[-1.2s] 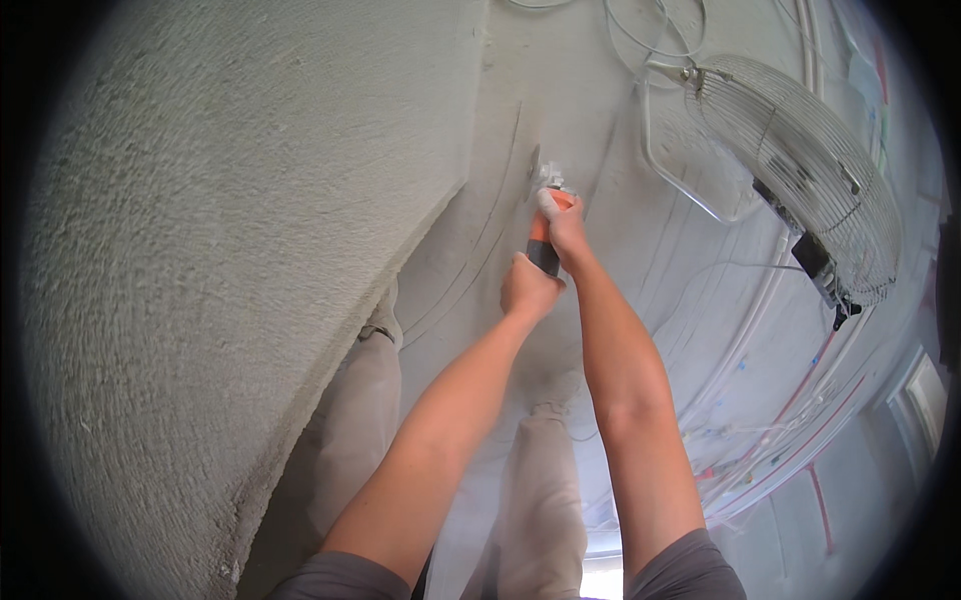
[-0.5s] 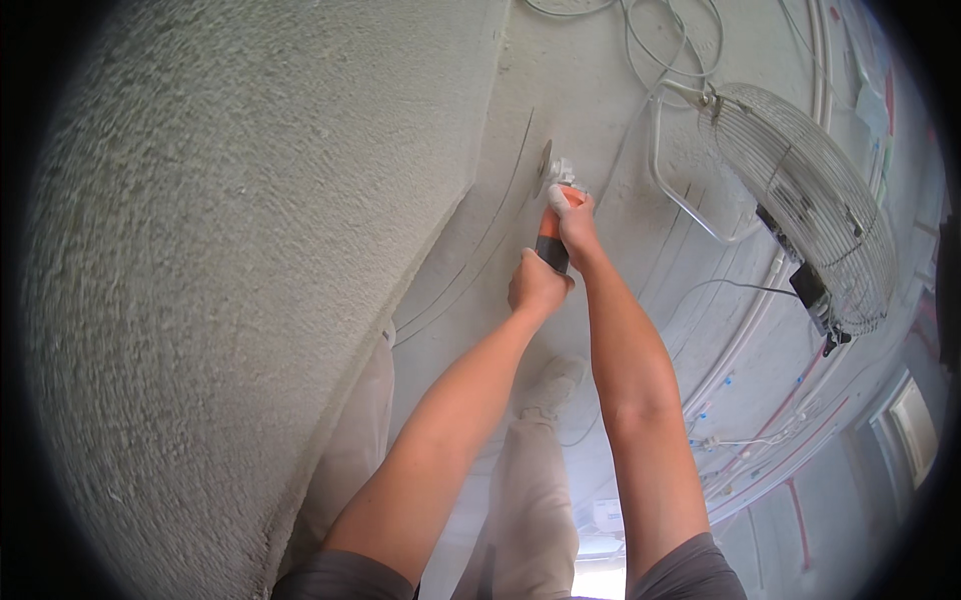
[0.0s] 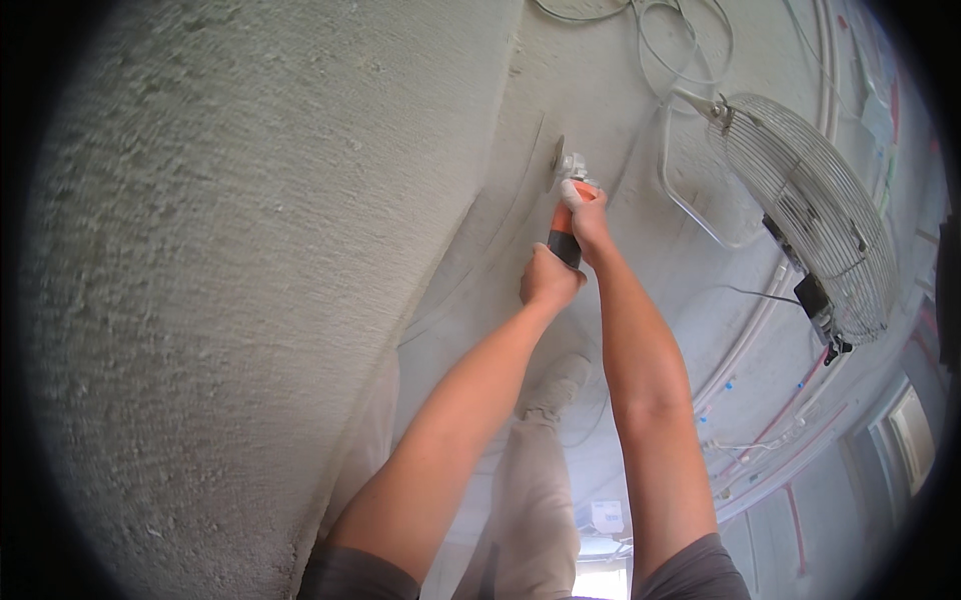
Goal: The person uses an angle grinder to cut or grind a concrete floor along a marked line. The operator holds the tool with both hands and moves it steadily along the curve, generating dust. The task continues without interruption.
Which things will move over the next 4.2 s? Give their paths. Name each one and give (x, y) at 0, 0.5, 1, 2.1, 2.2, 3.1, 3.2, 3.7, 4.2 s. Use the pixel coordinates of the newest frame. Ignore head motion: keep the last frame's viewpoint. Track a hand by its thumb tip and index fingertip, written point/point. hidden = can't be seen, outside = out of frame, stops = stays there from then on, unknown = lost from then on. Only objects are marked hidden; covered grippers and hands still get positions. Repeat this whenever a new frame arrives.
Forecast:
orange and black corded angle grinder: (569, 208) (572, 201) (576, 193) (566, 215) (562, 223) (544, 298) (538, 313) (492, 375) (419, 367)
left hand: (577, 280)/(550, 259) (579, 273)/(556, 255) (585, 264)/(559, 244) (576, 286)/(549, 265) (571, 292)/(544, 269) (530, 362)/(509, 332) (517, 379)/(500, 346) (423, 463)/(417, 461) (388, 416)/(380, 376)
right hand: (563, 182)/(584, 188) (565, 171)/(584, 178) (568, 163)/(587, 171) (560, 190)/(566, 192) (555, 198)/(560, 198) (557, 267)/(558, 271) (551, 286)/(552, 288) (502, 356)/(507, 348) (424, 346)/(445, 345)

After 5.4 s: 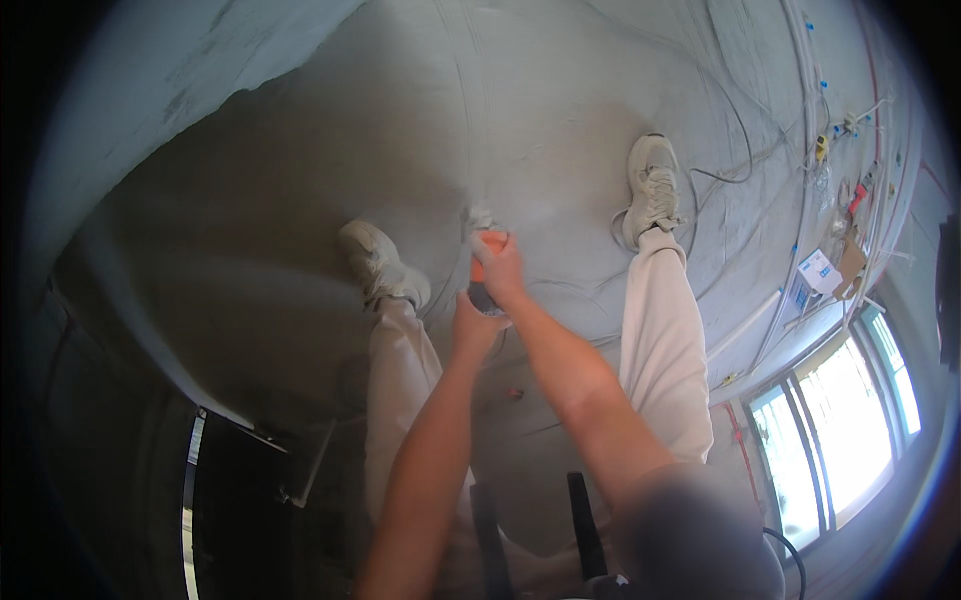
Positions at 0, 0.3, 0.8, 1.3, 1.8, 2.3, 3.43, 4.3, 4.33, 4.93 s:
orange and black corded angle grinder: (483, 261) (481, 236) (479, 235) (481, 219) (483, 194) (484, 166) (483, 215) (480, 125) (481, 126) (478, 107)
left hand: (508, 316)/(474, 292) (506, 289)/(468, 287) (505, 285)/(465, 285) (508, 270)/(476, 279) (512, 244)/(475, 253) (523, 217)/(492, 232) (513, 262)/(473, 271) (520, 177)/(500, 198) (520, 176)/(500, 198) (525, 155)/(505, 179)
right hand: (471, 239)/(503, 231) (471, 216)/(505, 208) (465, 214)/(505, 209) (467, 198)/(508, 197) (472, 172)/(515, 164) (469, 142)/(510, 132) (473, 191)/(505, 183) (461, 105)/(504, 96) (461, 105)/(505, 95) (460, 87)/(505, 73)

